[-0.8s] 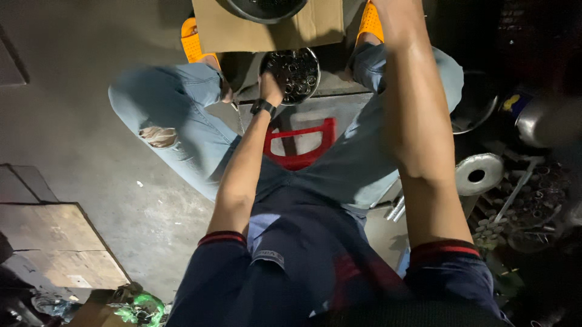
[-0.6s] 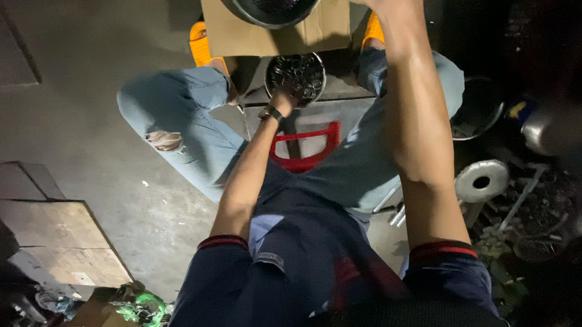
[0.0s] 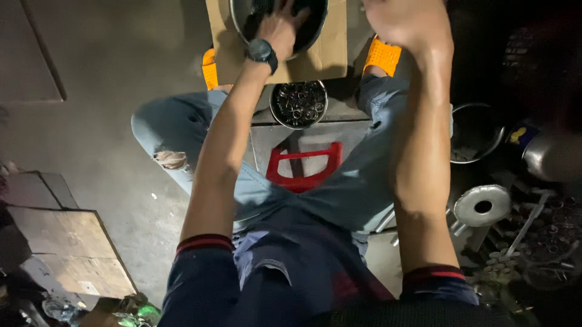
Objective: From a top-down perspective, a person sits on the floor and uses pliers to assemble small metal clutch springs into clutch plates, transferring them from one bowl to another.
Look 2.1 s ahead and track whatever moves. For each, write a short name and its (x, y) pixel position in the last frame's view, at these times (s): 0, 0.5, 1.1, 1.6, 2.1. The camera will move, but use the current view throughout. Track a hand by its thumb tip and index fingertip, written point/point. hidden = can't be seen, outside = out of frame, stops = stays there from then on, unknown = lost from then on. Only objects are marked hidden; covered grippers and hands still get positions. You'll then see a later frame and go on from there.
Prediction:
metal pliers: hidden hidden outside outside (297, 15)
left hand: (292, 36)/(314, 8) (267, 29)/(274, 18) (272, 3)/outside (269, 9)/(269, 5) (279, 17)/outside
right hand: (382, 9)/(395, 14) (372, 3)/(385, 6) outside/(360, 4) outside (301, 32)/(311, 36)

